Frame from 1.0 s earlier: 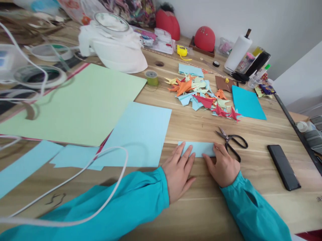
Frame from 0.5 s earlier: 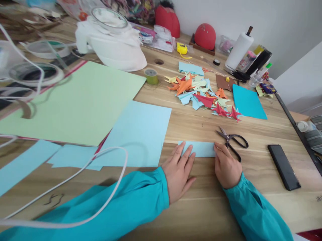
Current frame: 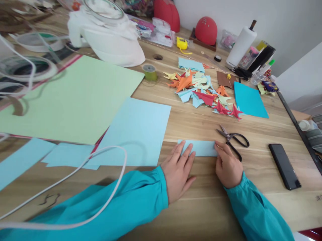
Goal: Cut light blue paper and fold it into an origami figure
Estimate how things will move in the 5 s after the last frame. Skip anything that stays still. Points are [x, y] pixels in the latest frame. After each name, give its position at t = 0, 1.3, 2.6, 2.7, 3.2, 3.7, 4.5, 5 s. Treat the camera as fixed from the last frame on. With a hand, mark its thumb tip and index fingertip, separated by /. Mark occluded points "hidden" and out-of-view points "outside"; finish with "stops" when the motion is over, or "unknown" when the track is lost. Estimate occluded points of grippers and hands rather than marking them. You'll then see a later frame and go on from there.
small folded light blue paper: [197, 148] [197, 148] [197, 148] [196, 147] [194, 126] [191, 128] [191, 137] [191, 137]
left hand: [197, 177]/[195, 153] [185, 183]/[185, 155] [172, 178]/[183, 155] [173, 178]/[182, 153] [197, 155]/[194, 133] [198, 157]/[196, 138] [195, 163]/[200, 144] [195, 165]/[199, 142]
right hand: [220, 156]/[213, 145] [205, 156]/[213, 145] [209, 153]/[213, 145] [208, 152]/[213, 143] [200, 145]/[199, 137] [195, 145]/[194, 135] [198, 147]/[196, 134] [195, 139]/[196, 128]

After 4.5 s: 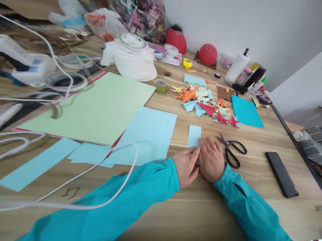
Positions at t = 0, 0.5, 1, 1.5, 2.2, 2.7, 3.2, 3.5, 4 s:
small folded light blue paper: [194, 142] [194, 142] [195, 143] [194, 140] [204, 139] stops
left hand: [197, 167]/[202, 148] [197, 169]/[201, 147] [198, 170]/[202, 147] [196, 154]/[195, 153] [200, 155]/[199, 146] [210, 154]/[201, 138] [214, 138]/[205, 127] [214, 136]/[206, 126] [205, 139]/[205, 128]
right hand: [200, 151]/[198, 140] [198, 144]/[198, 135] [197, 135]/[198, 127] [207, 141]/[201, 135] [196, 161]/[195, 155] [195, 161]/[194, 152] [191, 165]/[194, 155] [191, 165]/[193, 154] [204, 151]/[200, 144]

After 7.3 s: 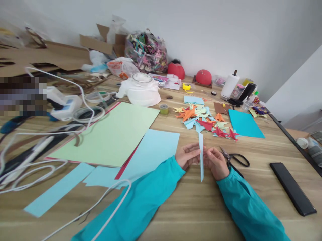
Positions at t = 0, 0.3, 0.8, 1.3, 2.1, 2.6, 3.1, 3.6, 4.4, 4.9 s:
small folded light blue paper: [201, 156] [202, 157] [202, 157] [202, 155] [201, 164] [200, 169] stops
left hand: [201, 151]/[204, 145] [203, 154]/[203, 146] [204, 154]/[202, 148] [196, 147]/[197, 145] [200, 149]/[199, 148] [195, 154]/[198, 154] [197, 152]/[197, 150] stops
right hand: [208, 152]/[208, 155] [204, 160]/[208, 155] [203, 159]/[208, 156] [209, 153]/[210, 153] [209, 151]/[211, 149] [207, 155]/[207, 153] [208, 155]/[203, 150] [208, 158]/[202, 155] [206, 160]/[199, 157] [206, 161]/[199, 157]

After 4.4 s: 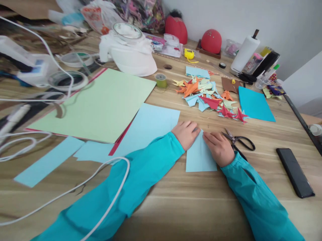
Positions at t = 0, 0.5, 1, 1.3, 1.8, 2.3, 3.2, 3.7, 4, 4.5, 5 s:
left hand: [198, 133]/[199, 130] [198, 133]/[200, 130] [197, 134]/[201, 129] [197, 135]/[202, 130] [197, 135]/[202, 130] [197, 134]/[201, 129] [200, 135]/[202, 133] [196, 140]/[202, 137] [194, 142]/[202, 142] [196, 144]/[203, 142] [198, 143]/[204, 142]
right hand: [209, 142]/[201, 138] [208, 143]/[201, 137] [208, 143]/[201, 138] [208, 143]/[200, 138] [208, 143]/[200, 138] [207, 143]/[201, 138] [207, 143]/[201, 138] [207, 143]/[201, 139] [208, 143]/[200, 138] [206, 143]/[201, 138] [209, 150]/[204, 142]

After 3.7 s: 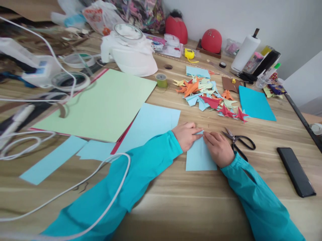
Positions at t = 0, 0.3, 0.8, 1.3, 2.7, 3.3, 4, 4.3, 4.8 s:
left hand: [197, 139]/[203, 136] [195, 141]/[203, 141] [197, 143]/[204, 141] [198, 142]/[204, 142] [212, 143]/[205, 128] [207, 147]/[205, 140] [205, 145]/[205, 137] [205, 144]/[206, 138] [204, 144]/[204, 141]
right hand: [207, 142]/[201, 138] [208, 142]/[201, 138] [207, 142]/[201, 137] [210, 149]/[205, 141] [208, 151]/[204, 144] [208, 145]/[205, 136] [214, 149]/[210, 141] [212, 147]/[209, 140] [205, 139]/[203, 131]

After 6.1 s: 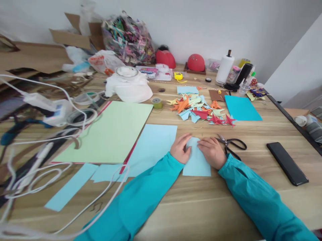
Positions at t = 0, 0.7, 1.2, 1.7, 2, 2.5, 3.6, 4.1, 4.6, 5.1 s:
left hand: [189, 145]/[192, 134] [190, 144]/[196, 138] [194, 154]/[198, 149] [192, 153]/[197, 149] [192, 154]/[197, 151] [192, 153]/[197, 152] [192, 154]/[196, 152] [193, 154]/[197, 149] stops
right hand: [201, 147]/[196, 147] [199, 146]/[195, 147] [199, 147]/[195, 141] [199, 147]/[194, 143] [200, 147]/[195, 139] [200, 147]/[195, 138] [199, 147]/[194, 140] [199, 147]/[194, 139] [200, 147]/[196, 137] [200, 147]/[196, 137]

